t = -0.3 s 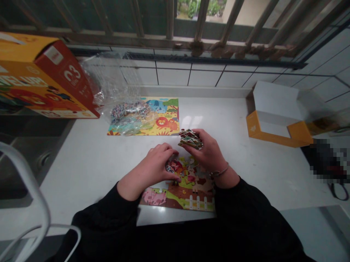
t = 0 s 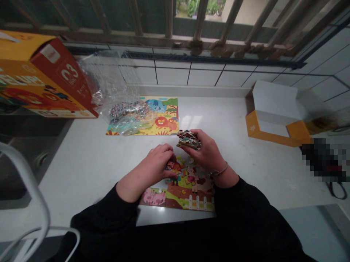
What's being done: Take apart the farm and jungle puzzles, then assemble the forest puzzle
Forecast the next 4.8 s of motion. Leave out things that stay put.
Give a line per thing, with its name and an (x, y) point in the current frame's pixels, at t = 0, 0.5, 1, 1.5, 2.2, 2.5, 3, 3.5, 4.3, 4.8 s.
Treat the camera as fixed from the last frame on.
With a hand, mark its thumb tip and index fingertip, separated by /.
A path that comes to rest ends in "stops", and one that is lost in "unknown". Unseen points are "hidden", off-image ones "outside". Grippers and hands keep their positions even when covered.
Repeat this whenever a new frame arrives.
stack of puzzle pieces: (189, 140) (189, 139) (188, 140) (180, 153) (186, 143) (220, 134) (220, 166) (214, 164) (209, 184) (202, 175)
farm jigsaw puzzle: (180, 187) (180, 187) (180, 187) (180, 187) (180, 187) (200, 189) (195, 184) (185, 196) stops
red barn puzzle pieces: (173, 167) (172, 168) (172, 164) (165, 146) hidden hidden hidden hidden hidden hidden
left hand: (175, 175)/(174, 163) (174, 175)/(172, 165) (173, 173)/(177, 158) (168, 145)/(165, 149) (174, 148)/(171, 142) (193, 233)/(204, 198) (190, 197)/(196, 178) (190, 171)/(188, 153) (186, 165)/(183, 154) (191, 161)/(191, 159)
right hand: (181, 147)/(186, 135) (180, 147)/(187, 135) (181, 149)/(187, 137) (175, 166)/(176, 151) (179, 153)/(185, 140) (210, 136)/(218, 131) (214, 172)/(219, 164) (206, 171)/(216, 161) (204, 188)/(206, 174) (194, 182)/(200, 168)

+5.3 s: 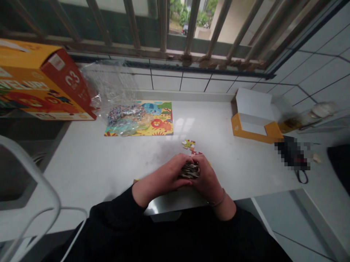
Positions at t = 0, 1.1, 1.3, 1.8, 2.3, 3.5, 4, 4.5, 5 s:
stack of puzzle pieces: (189, 170) (183, 176) (183, 177) (184, 174) (184, 173) (182, 180) (181, 174) (172, 160) (172, 160)
cow puzzle pieces: hidden (195, 160) (205, 166) (200, 169) (205, 163) (198, 158) (191, 145) (184, 150) hidden
left hand: (192, 184)/(194, 164) (187, 185)/(190, 168) (187, 183)/(189, 170) (188, 183)/(189, 164) (188, 183)/(188, 163) (182, 185)/(193, 170) (179, 180)/(187, 168) (173, 169)/(173, 156) (173, 168)/(174, 153)
right hand: (181, 176)/(188, 163) (199, 170)/(193, 159) (203, 168)/(208, 161) (203, 173)/(198, 170) (207, 167)/(204, 163) (198, 161)/(199, 156) (190, 150)/(192, 142) (181, 152)/(185, 150) (180, 153)/(175, 152)

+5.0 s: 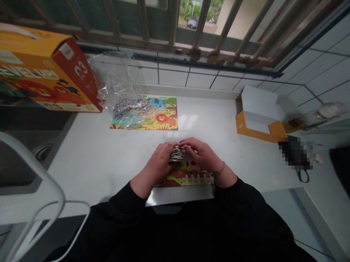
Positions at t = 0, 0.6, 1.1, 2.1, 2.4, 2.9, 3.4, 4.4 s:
stack of puzzle pieces: (177, 154) (162, 146) (151, 144) stops
farm jigsaw puzzle: (184, 176) (182, 171) (180, 171) (172, 176) (172, 176) (172, 177) (172, 177) (168, 176)
fence puzzle pieces: hidden (205, 167) (204, 166) (195, 170) (195, 168) (193, 173) (188, 175) (204, 161)
left hand: (177, 162)/(179, 147) (172, 154)/(161, 139) (160, 150)/(149, 138) stops
right hand: (185, 147)/(180, 146) (216, 169)/(214, 158) (204, 166)/(213, 161) (189, 173)/(198, 165) (191, 167)/(198, 161) (187, 178)/(189, 170) (184, 179)/(184, 163) (197, 165)/(201, 154)

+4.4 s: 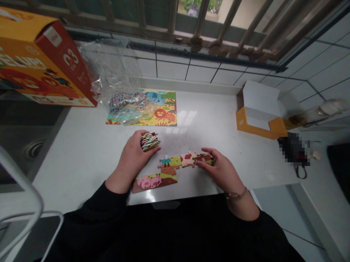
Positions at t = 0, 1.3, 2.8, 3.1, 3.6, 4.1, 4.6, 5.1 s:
stack of puzzle pieces: (149, 141) (150, 142) (154, 145) (157, 147) (158, 148) (150, 142) stops
farm jigsaw puzzle: (167, 172) (157, 179) (157, 179) (157, 179) (157, 179) (145, 183) (185, 163) (182, 167)
fence puzzle pieces: (203, 158) (191, 159) (171, 152) (167, 151) (172, 153) hidden hidden hidden
left hand: (158, 148)/(149, 134) (159, 148)/(149, 135) (160, 157)/(154, 136) (163, 166)/(159, 138) (164, 160)/(161, 139) (159, 150)/(152, 133) stops
right hand: (196, 162)/(200, 151) (185, 166)/(187, 162) (171, 159)/(170, 153) (163, 157)/(163, 152) (174, 156)/(171, 152) (151, 185)/(150, 180) (186, 170)/(179, 163) (179, 173)/(177, 161)

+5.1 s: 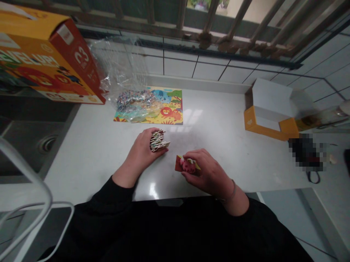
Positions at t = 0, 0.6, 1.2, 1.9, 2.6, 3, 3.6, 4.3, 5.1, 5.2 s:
farm jigsaw puzzle: (187, 165) (210, 153) (197, 150) (207, 147) (191, 154) (185, 159) (179, 159) stops
green and brown puzzle pieces: hidden (199, 161) (199, 161) (199, 161) hidden hidden hidden (201, 157) (190, 153) (186, 154)
right hand: (184, 171)/(183, 159) (213, 156)/(225, 138) (206, 149)/(220, 131) (208, 146)/(219, 133) (194, 160)/(193, 154) (193, 166)/(192, 159) (181, 165)/(180, 158) (192, 161)/(192, 151) (192, 158)/(191, 149) (188, 155)/(186, 149)

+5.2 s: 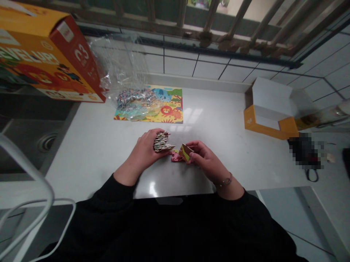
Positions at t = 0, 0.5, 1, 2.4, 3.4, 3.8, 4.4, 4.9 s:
stack of puzzle pieces: (162, 142) (161, 142) (158, 140) (161, 141) (164, 145) (168, 144) (170, 139) (172, 138)
green and brown puzzle pieces: (186, 152) (176, 153) (174, 159) (178, 159) (173, 151) hidden hidden hidden
left hand: (170, 152)/(164, 133) (170, 152)/(164, 133) (169, 149)/(161, 132) (170, 153)/(162, 132) (170, 156)/(168, 135) (175, 160)/(170, 134) (167, 155)/(163, 127) (151, 116)/(145, 116)
right hand: (188, 154)/(186, 148) (181, 152)/(179, 150) (182, 152)/(182, 147) (183, 164)/(182, 161) (174, 159)/(178, 149) (165, 167)/(165, 126) (166, 153)/(167, 131) (168, 152)/(169, 129)

